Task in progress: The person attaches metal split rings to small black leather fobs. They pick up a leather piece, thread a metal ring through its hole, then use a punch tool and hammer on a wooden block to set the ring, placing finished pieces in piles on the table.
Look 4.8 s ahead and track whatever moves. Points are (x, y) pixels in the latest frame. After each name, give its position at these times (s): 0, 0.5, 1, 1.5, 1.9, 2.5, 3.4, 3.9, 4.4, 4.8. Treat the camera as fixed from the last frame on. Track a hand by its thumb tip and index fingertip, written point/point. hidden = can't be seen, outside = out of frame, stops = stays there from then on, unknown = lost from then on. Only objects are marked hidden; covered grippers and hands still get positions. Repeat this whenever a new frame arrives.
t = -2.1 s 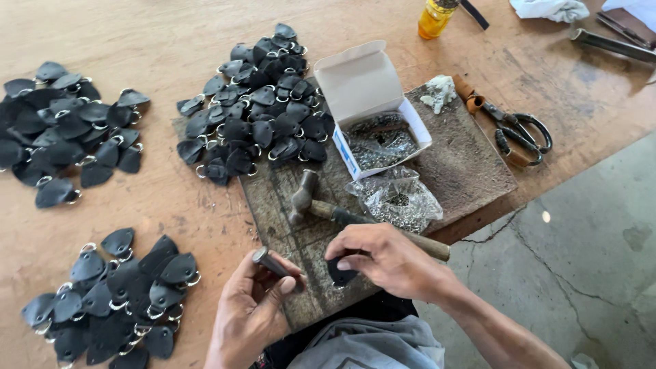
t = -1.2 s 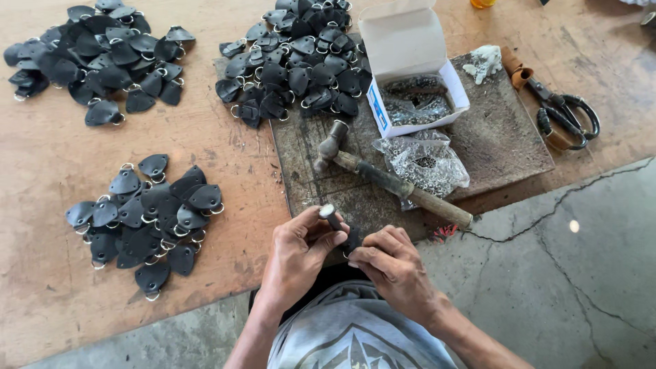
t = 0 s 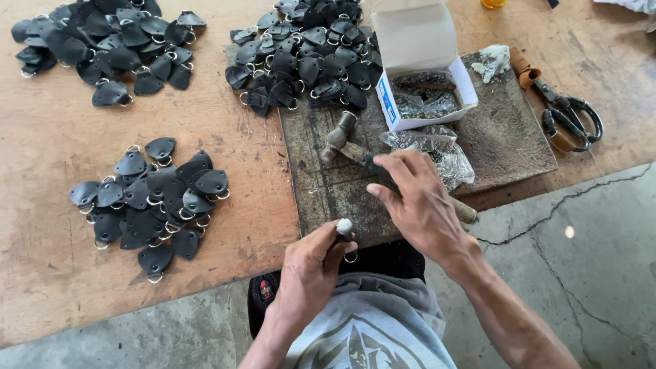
ball-peen hammer with wooden handle: (390, 172) (398, 175) (496, 227) (442, 221) (393, 164) stops
steel punch tool: (345, 232) (356, 245) (359, 238) (357, 234) (323, 220) (332, 185) (322, 196) (321, 201) (326, 201) (337, 194)
black leather fob with metal ring: (350, 249) hidden hidden hidden (349, 243) (348, 246) (268, 184) (211, 182) stops
left hand: (349, 243)/(346, 230) (349, 251)/(351, 232) (357, 246)/(353, 228) (354, 245)/(351, 233) (335, 231)/(332, 222) (337, 200)/(331, 187) (273, 195)/(271, 173) (235, 168)/(189, 143) (266, 140)/(279, 102) (276, 117)/(296, 81)
right hand: (372, 191)/(378, 164) (376, 170)/(385, 170) (496, 250)/(486, 238) (421, 232)/(420, 212) (364, 162)/(363, 132) (354, 256)/(359, 235) (329, 206)/(329, 191) (313, 213)/(310, 205) (336, 211)/(335, 201) (441, 188)/(436, 177)

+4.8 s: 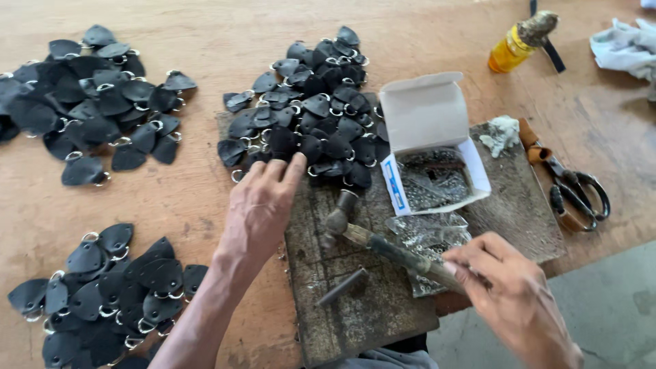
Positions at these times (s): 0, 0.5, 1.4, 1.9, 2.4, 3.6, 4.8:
black leather fob with metal ring: hidden (366, 234) (401, 269) (407, 290) (403, 301) (397, 230) (387, 232)
left hand: (275, 188)/(297, 152) (354, 235)/(359, 215) (372, 276)/(387, 267) (366, 297)/(392, 283) (363, 298)/(389, 289) (385, 240)/(384, 237) (373, 245)/(375, 240)
right hand: (450, 273)/(444, 260) (437, 251)/(436, 242) (451, 256)/(447, 247) (409, 281)/(409, 277) (402, 287)/(399, 279) (431, 191)/(432, 187) (431, 208)/(428, 205)

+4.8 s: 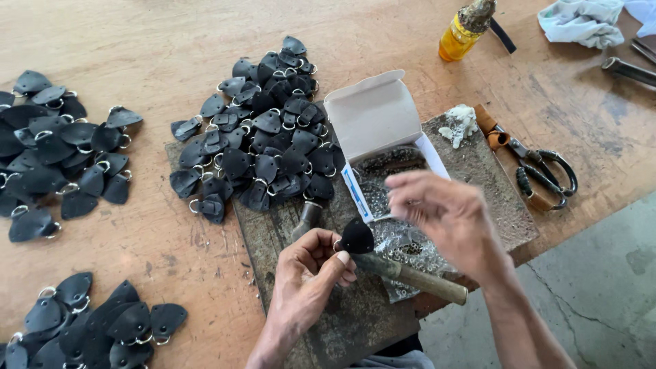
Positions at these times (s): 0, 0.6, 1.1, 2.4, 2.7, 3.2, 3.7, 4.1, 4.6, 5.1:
steel punch tool: hidden hidden hidden hidden hidden hidden (278, 286) (284, 300) (304, 313) (306, 335)
black leather fob with metal ring: (357, 237) (347, 253) (347, 257) (358, 260) (363, 289) (357, 290) (336, 308) (327, 316) (328, 329) (331, 346)
left hand: (344, 252)/(346, 247) (329, 265)/(337, 260) (335, 269)/(340, 263) (348, 291)/(344, 274) (351, 305)/(345, 289) (353, 308)/(338, 292) (277, 308)/(275, 307) (302, 319)/(297, 299) (317, 330)/(310, 321) (319, 351)/(310, 345)
right hand: (394, 207)/(390, 204) (361, 260)/(359, 253) (357, 276)/(355, 262) (362, 279)/(366, 248) (368, 302)/(370, 273) (368, 301)/(368, 280) (346, 313)/(335, 290) (335, 359)/(329, 338) (333, 365)/(331, 349) outside

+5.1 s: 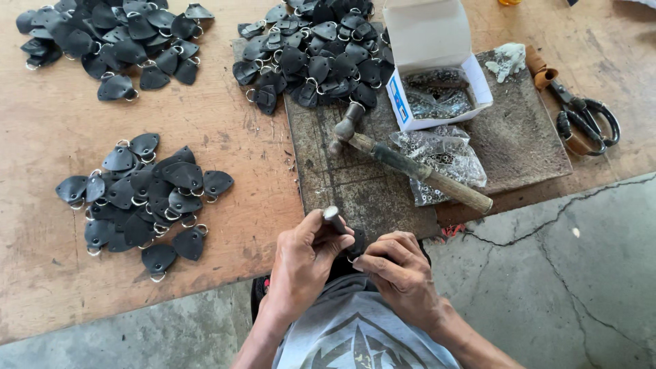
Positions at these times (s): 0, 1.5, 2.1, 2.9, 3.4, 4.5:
ball-peen hammer with wooden handle: (400, 163) (424, 169) (633, 255) (400, 158) stops
steel punch tool: (336, 222) (362, 240) (362, 235) (334, 222) (340, 194) (334, 179)
black leather fob with metal ring: (355, 246) hidden hidden (356, 241) (358, 240) (314, 189)
left hand: (347, 238)/(339, 232) (362, 247)/(356, 230) (363, 243)/(359, 227) (345, 232)/(339, 226) (344, 206)/(337, 199) (316, 207)/(315, 174)
right hand: (365, 270)/(357, 261) (415, 181)/(421, 178) (560, 281)/(542, 269) (365, 149)/(365, 119) (357, 252)/(364, 223) (351, 202)/(348, 189)

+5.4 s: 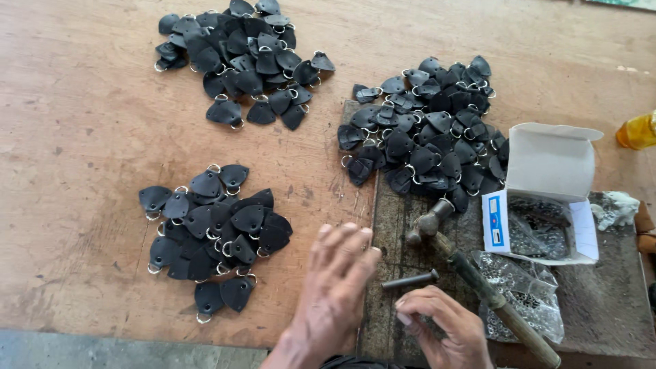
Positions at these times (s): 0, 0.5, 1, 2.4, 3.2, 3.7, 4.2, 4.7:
black leather fob with metal ring: hidden hidden (427, 187) (460, 289) (464, 291) (483, 266) (461, 269) (465, 263)
left hand: (357, 271)/(377, 248) (444, 276)/(457, 255) (419, 201)/(422, 188) (441, 287)/(453, 285) (454, 292)/(459, 279) (471, 274)/(468, 268) (450, 268)/(452, 265) (452, 270)/(452, 264)
right hand: (399, 316)/(401, 311) (480, 329)/(482, 314) (510, 312)/(512, 299) (473, 304)/(493, 284) (474, 322)/(488, 283) (518, 244)/(519, 239) (525, 246)/(522, 248) (522, 263)/(523, 263)

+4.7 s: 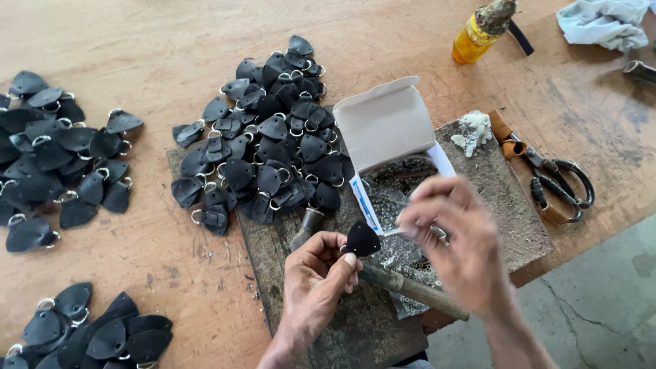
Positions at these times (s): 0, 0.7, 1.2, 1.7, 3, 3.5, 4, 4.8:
ball-peen hammer with wooden handle: (379, 277) (379, 277) (379, 277) (379, 277) (379, 277) (379, 277) (379, 277) (370, 255)
steel punch tool: hidden hidden hidden (322, 304) (307, 347) (304, 368) (309, 368) outside
black leather fob with metal ring: (362, 240) (364, 241) (367, 251) (364, 294) (329, 347) (329, 365) (330, 363) outside
left hand: (352, 254)/(353, 245) (361, 261)/(360, 255) (358, 262)/(355, 257) (317, 311)/(311, 300) (322, 349)/(316, 341) (320, 367)/(317, 359) (323, 365)/(317, 359) (326, 368)/(330, 347)
right hand: (396, 223)/(397, 223) (367, 257)/(369, 243) (381, 268)/(380, 239) (374, 302)/(362, 280) outside/(336, 365) outside outside (335, 237)/(345, 222)

